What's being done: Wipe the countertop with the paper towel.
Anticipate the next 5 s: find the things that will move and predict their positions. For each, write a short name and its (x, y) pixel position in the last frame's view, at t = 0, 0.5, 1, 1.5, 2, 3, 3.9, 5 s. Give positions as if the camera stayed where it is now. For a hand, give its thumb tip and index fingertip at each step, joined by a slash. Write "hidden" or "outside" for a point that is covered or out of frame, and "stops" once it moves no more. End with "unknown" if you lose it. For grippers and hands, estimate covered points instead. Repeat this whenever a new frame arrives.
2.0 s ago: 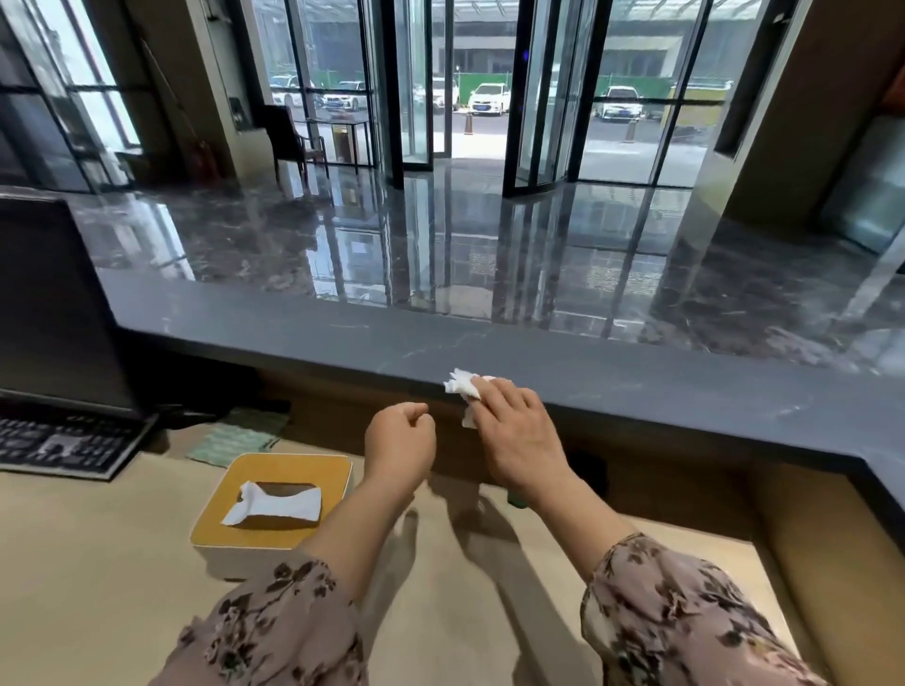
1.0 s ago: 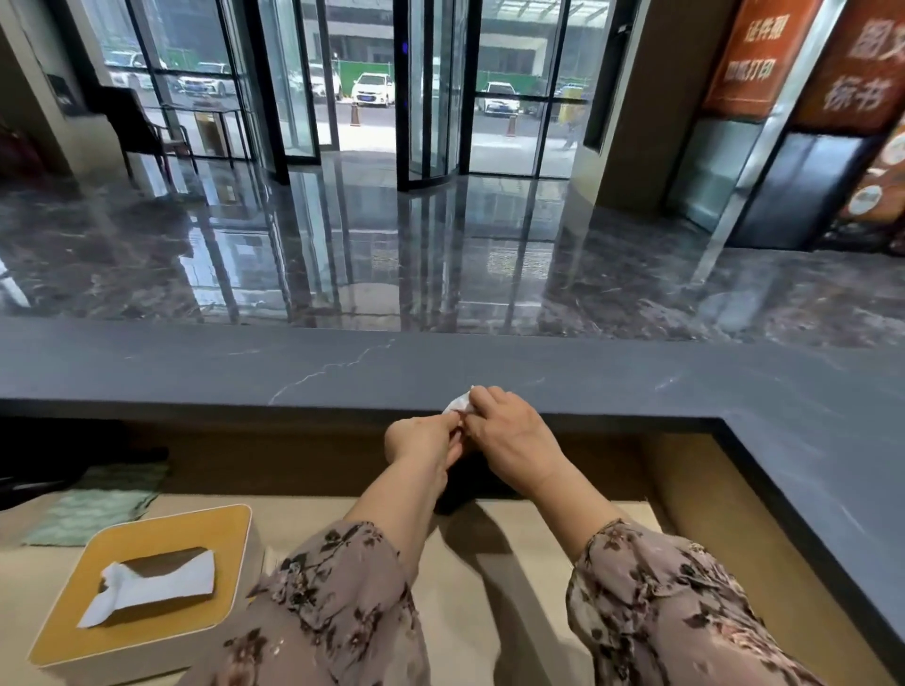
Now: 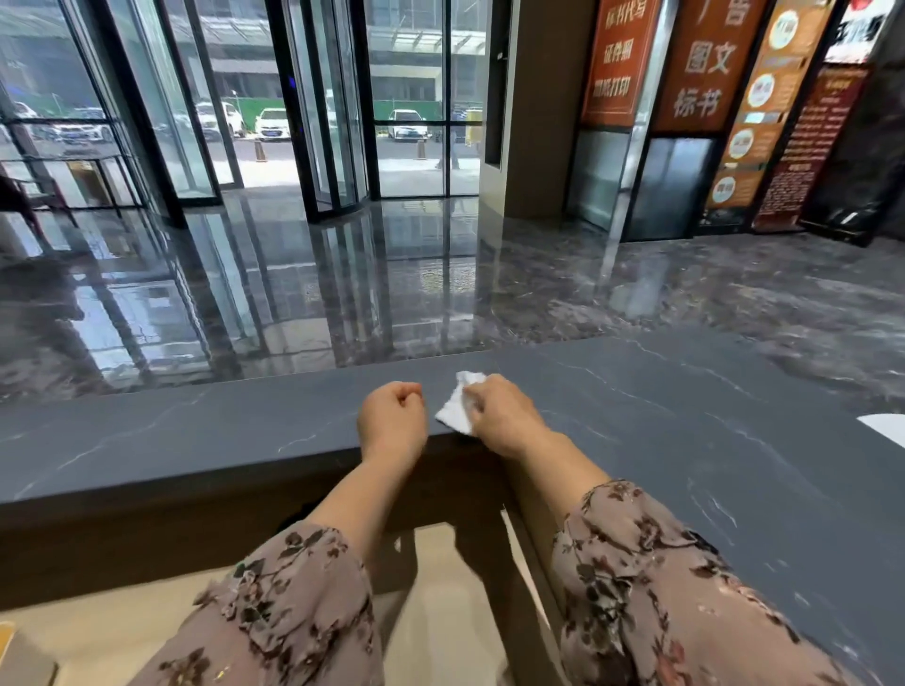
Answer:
white paper towel: (460, 403) (470, 391) (582, 363) (564, 340) (576, 374) (653, 499) (806, 434) (702, 358)
left hand: (409, 394)/(420, 386) (432, 393)/(435, 379) (462, 421)/(460, 409) (454, 420)/(456, 428) (480, 435)/(472, 414) (663, 586)/(644, 532) (637, 529)/(620, 497) (625, 475)/(576, 443)
right hand: (479, 403)/(470, 397) (463, 408)/(471, 377) (556, 374)/(582, 358) (550, 353)/(558, 340) (562, 391)/(569, 364) (636, 540)/(626, 489) (801, 457)/(794, 429) (688, 377)/(693, 357)

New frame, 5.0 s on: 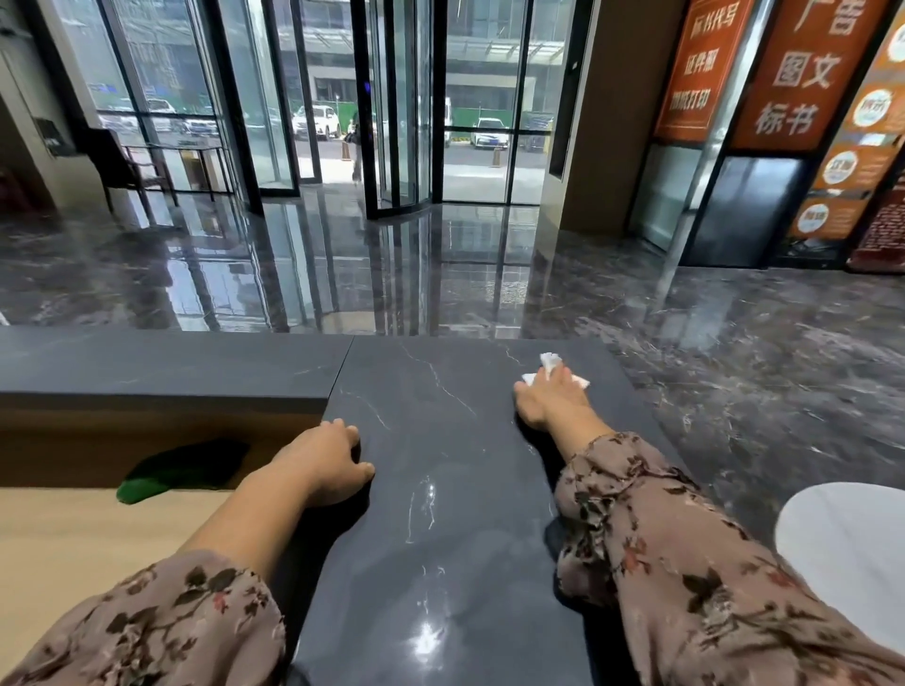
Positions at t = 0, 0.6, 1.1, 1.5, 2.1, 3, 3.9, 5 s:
white paper towel: (550, 369) (529, 347) (401, 341) (501, 335) (412, 369) (591, 378) (573, 394) (565, 466)
left hand: (373, 460)/(356, 426) (403, 459)/(360, 461) (404, 456)/(362, 444) (404, 458)/(360, 460) (402, 461)/(359, 462) (401, 462)/(353, 466) (404, 462)/(354, 466) (293, 507)/(303, 491)
right hand: (523, 385)/(551, 368) (518, 361)/(530, 353) (385, 359)/(404, 350) (490, 349)/(502, 341) (404, 392)/(415, 370) (594, 368)/(612, 362) (568, 386)/(587, 378) (576, 458)/(587, 459)

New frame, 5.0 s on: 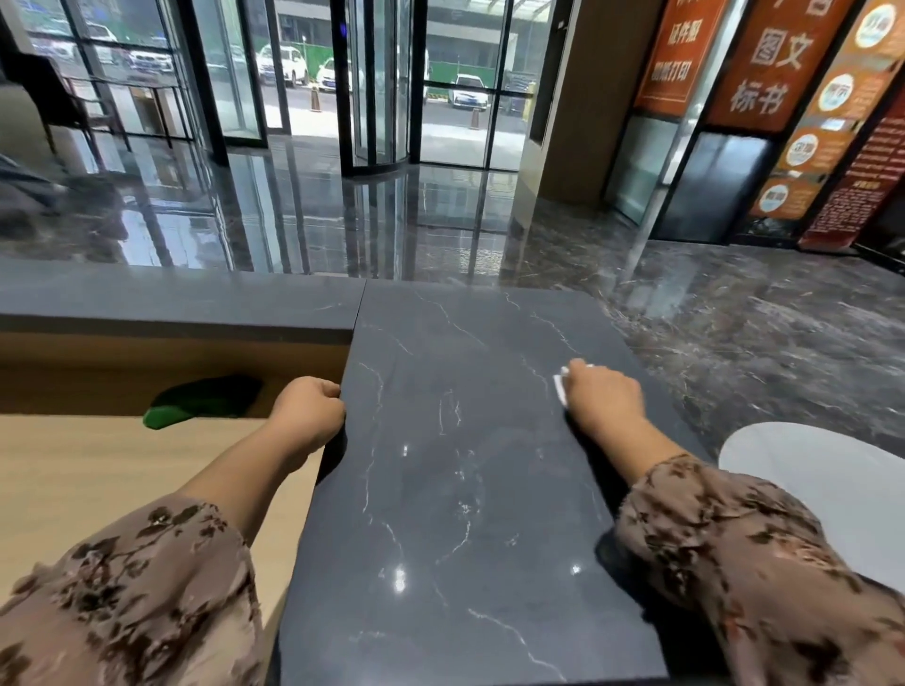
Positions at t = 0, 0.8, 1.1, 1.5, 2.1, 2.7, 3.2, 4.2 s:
white paper towel: (561, 385) (368, 398) (539, 415) (600, 432) (470, 456) (511, 464) (477, 506) (340, 589)
left hand: (342, 408)/(346, 399) (321, 458)/(342, 457) (330, 447)/(341, 457) (331, 449)/(340, 459) (323, 477)/(333, 457) (321, 495)/(335, 480) (316, 511)/(322, 519) (314, 513)/(333, 509)
right hand: (572, 377)/(579, 380) (365, 418)/(364, 407) (545, 419)/(552, 413) (624, 451)/(618, 436) (468, 465)/(476, 449) (514, 494)/(512, 473) (479, 494)/(490, 490) (348, 615)/(363, 619)

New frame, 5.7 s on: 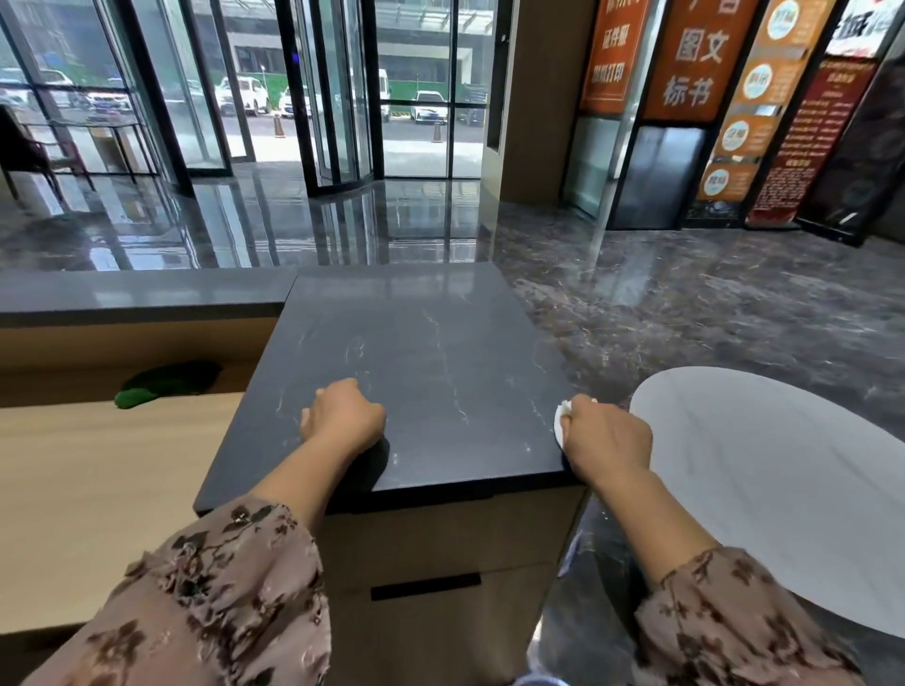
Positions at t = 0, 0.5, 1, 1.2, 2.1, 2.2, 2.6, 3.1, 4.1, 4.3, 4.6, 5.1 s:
white paper towel: (561, 420) (526, 361) (524, 337) (520, 326) (491, 261) (490, 262) (502, 280) (533, 332) (427, 448) (330, 461) (212, 489) (536, 472)
left hand: (359, 410)/(360, 409) (392, 373)/(398, 369) (404, 347)/(399, 333) (406, 338)/(411, 330) (418, 317)/(414, 309) (418, 317)/(414, 309) (420, 323)/(414, 318) (383, 343)/(383, 339) (259, 389)/(268, 378) (235, 404)/(235, 379) (232, 423)/(248, 420) (241, 418)/(244, 423)
right hand: (574, 400)/(581, 409) (540, 353)/(542, 353) (535, 329)/(539, 330) (532, 315)/(535, 318) (500, 261)/(499, 262) (500, 266)/(499, 269) (509, 283)/(509, 289) (545, 345)/(535, 349) (441, 483)/(423, 460) (347, 493)/(327, 474) (241, 497)/(223, 466) (547, 488)/(541, 465)

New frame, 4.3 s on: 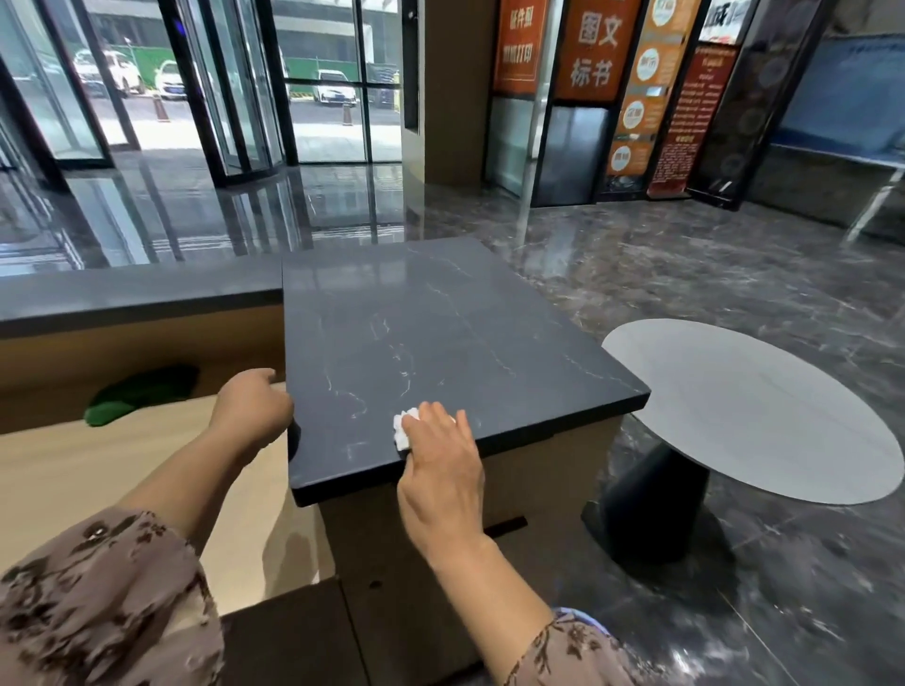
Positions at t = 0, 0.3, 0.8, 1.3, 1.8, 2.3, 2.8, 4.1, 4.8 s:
white paper towel: (406, 429) (314, 467) (587, 410) (368, 472) (354, 398) (327, 303) (287, 269) (299, 458) (253, 299)
left hand: (282, 392)/(269, 369) (283, 412)/(296, 406) (289, 406)/(299, 408) (272, 427)/(290, 422) (248, 421)/(270, 428) (259, 359)/(280, 368) (258, 345)/(279, 345) (248, 420)/(274, 427) (227, 371)/(258, 379)
right hand: (430, 455)/(405, 441) (348, 469)/(316, 444) (601, 421)/(589, 404) (371, 474)/(368, 464) (379, 395)/(367, 404) (350, 303)/(329, 305) (303, 274)/(287, 273) (317, 476)/(269, 472) (276, 293)/(266, 302)

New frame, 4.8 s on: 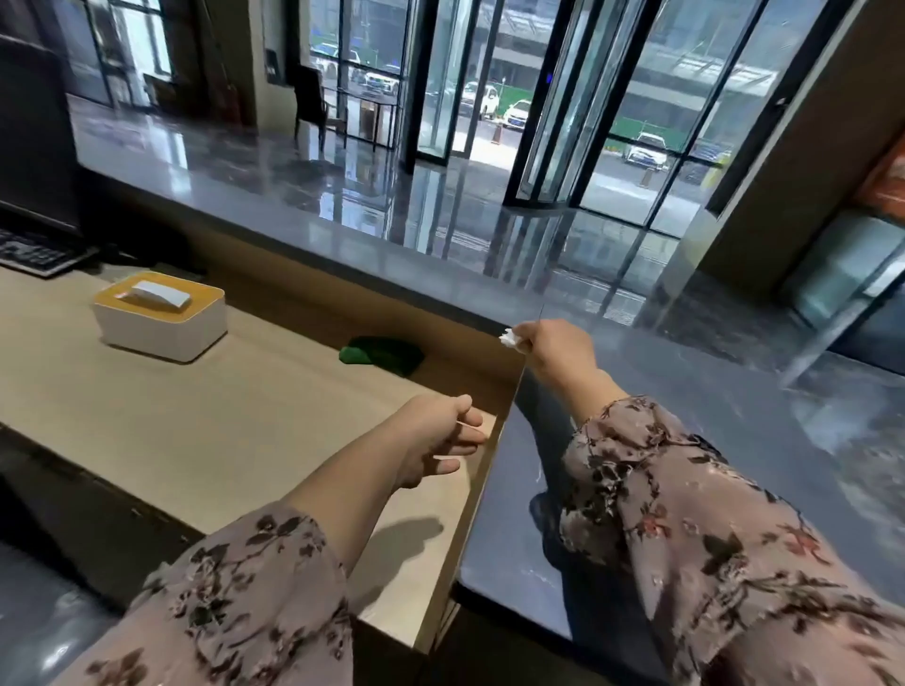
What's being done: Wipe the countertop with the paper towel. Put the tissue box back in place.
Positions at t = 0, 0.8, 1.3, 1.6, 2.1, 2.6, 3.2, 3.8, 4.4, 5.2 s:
white paper towel: (511, 338) (491, 441) (470, 535) (481, 534) (516, 505) (612, 560) outside outside outside outside
left hand: (462, 401)/(482, 423) (436, 419)/(453, 441) (439, 457)/(454, 482) (452, 435)/(468, 474) (461, 451)/(474, 489) (535, 490)/(530, 543) outside outside outside outside
right hand: (534, 343)/(519, 345) (493, 414)/(483, 428) (454, 508)/(443, 549) (468, 530)/(454, 557) (470, 525)/(477, 488) (627, 621)/(604, 574) outside outside outside outside

